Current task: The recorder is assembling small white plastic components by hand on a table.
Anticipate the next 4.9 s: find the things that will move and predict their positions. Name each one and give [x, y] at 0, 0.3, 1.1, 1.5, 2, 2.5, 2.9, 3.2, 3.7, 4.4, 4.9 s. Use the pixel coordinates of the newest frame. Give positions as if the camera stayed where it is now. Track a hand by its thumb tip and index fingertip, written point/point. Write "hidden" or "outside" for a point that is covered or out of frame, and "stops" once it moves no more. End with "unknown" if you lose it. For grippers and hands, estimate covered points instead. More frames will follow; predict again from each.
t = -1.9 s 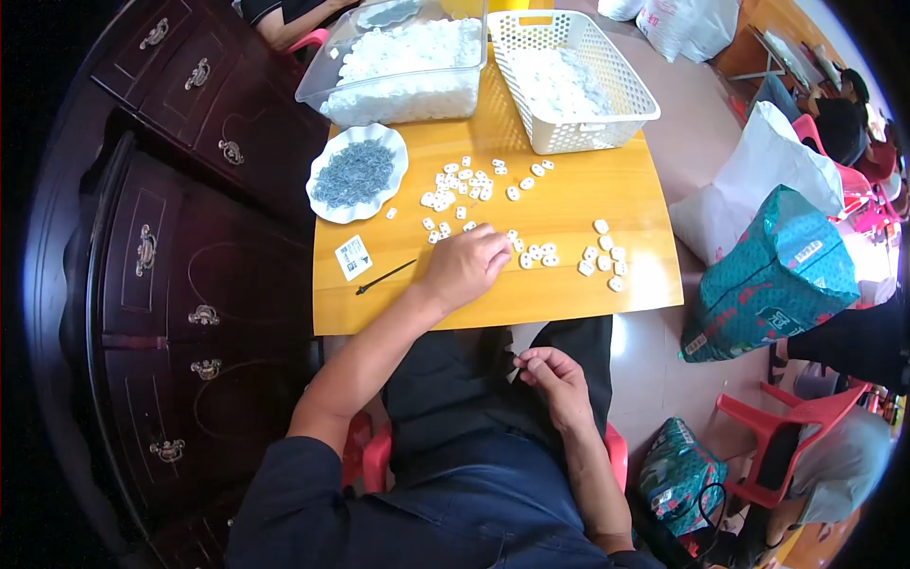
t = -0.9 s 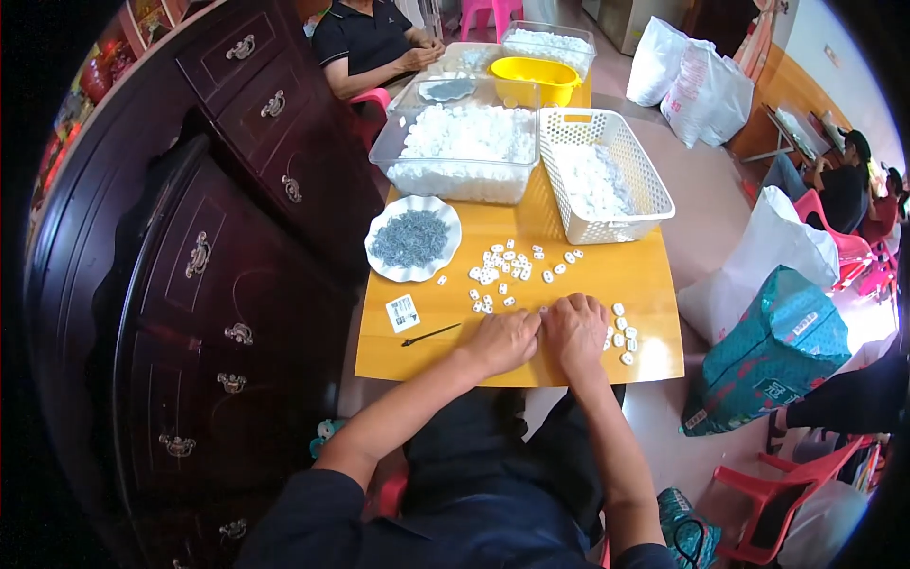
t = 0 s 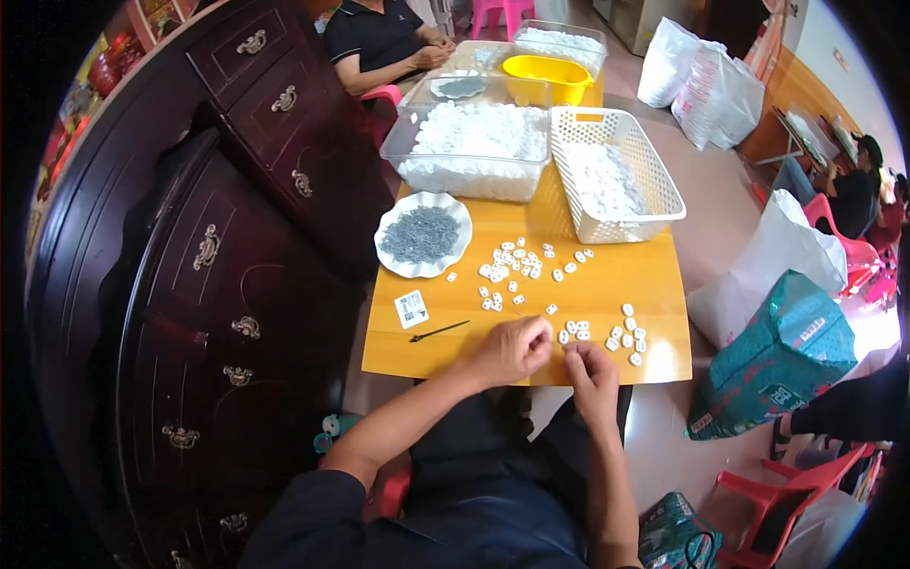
left hand: [543, 343]/[536, 338] [560, 365]/[553, 363] [567, 364]/[568, 366] [560, 369]/[562, 369] [549, 370]/[549, 368] [551, 374]/[551, 376] [550, 384]/[551, 382] [551, 384]/[548, 383] stops
right hand: [567, 348]/[566, 348] [563, 369]/[553, 369] [574, 369]/[564, 375] [569, 371]/[562, 377] [558, 374]/[553, 379] [555, 379]/[548, 384] [555, 385]/[549, 390] [556, 391]/[555, 389] [560, 399]/[558, 391] stops

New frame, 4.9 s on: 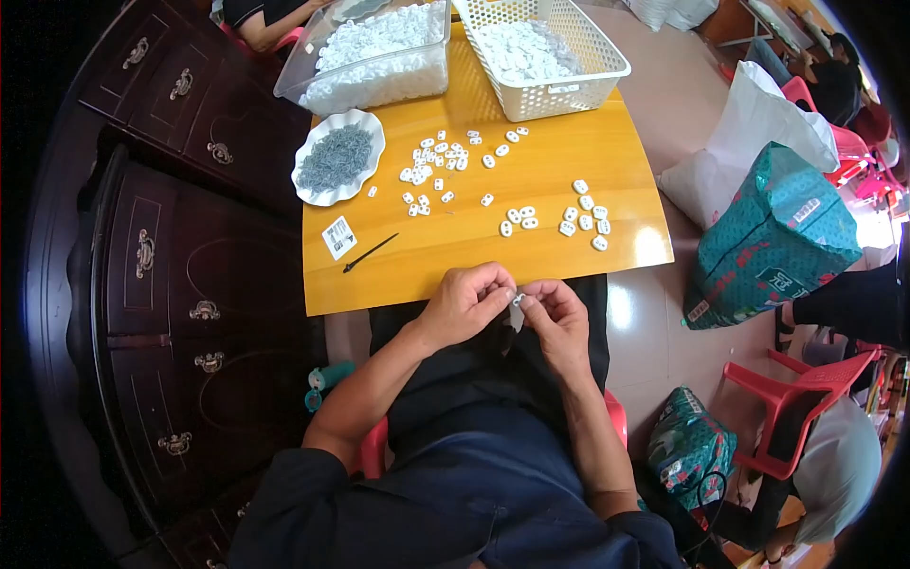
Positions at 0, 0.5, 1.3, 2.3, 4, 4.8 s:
small white plastic insert: [518, 299] [518, 299] [518, 300] [522, 299] [537, 290] [532, 292]
white oval two-hole plastic shell: [506, 228] [506, 228] [506, 228] [506, 228] [503, 244] [518, 275]
left hand: [509, 291]/[506, 294] [509, 292]/[506, 294] [509, 296]/[507, 298] [514, 294]/[513, 298] [505, 252]/[502, 232] [513, 273]/[519, 269]
right hand: [524, 300]/[525, 292] [522, 300]/[526, 293] [523, 301]/[529, 293] [527, 301]/[537, 297] [542, 290]/[553, 287] [538, 292]/[548, 288]

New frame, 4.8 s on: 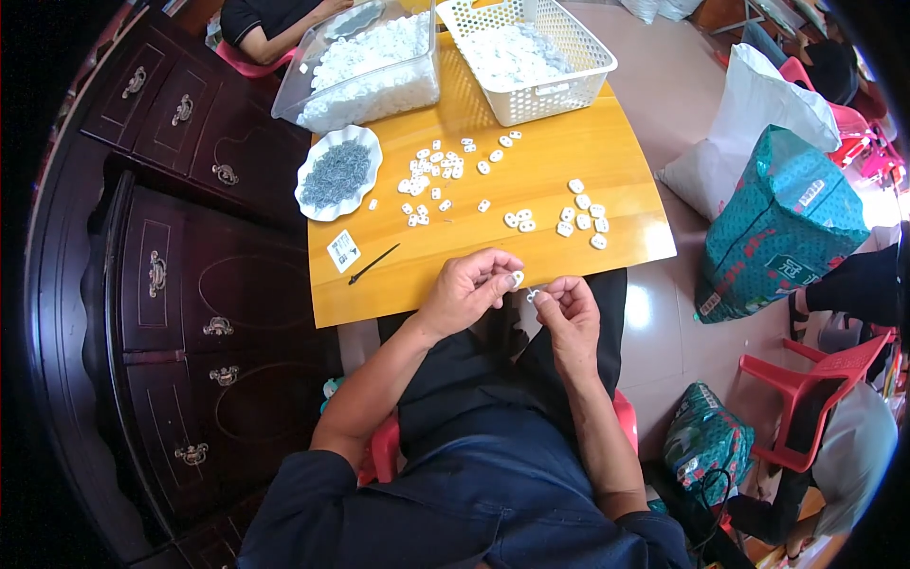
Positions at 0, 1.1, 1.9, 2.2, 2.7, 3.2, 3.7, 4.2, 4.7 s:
white oval two-hole plastic shell: [516, 279] [527, 291] [532, 292] [529, 299] [528, 298] [529, 299] [530, 302] [531, 300] [573, 264]
left hand: [512, 277]/[519, 273] [521, 290]/[526, 283] [530, 306]/[536, 284] [527, 308]/[535, 288] [532, 313]/[537, 286] [533, 309]/[536, 289] [535, 310]/[537, 292] [534, 307]/[537, 290] [453, 230]/[450, 223]
right hand: [539, 294]/[548, 290] [536, 297]/[546, 293] [542, 294]/[550, 291] [544, 292]/[546, 288] [541, 292]/[547, 287] [541, 294]/[548, 290] [542, 298]/[550, 295] [543, 296]/[552, 293] [583, 262]/[586, 262]

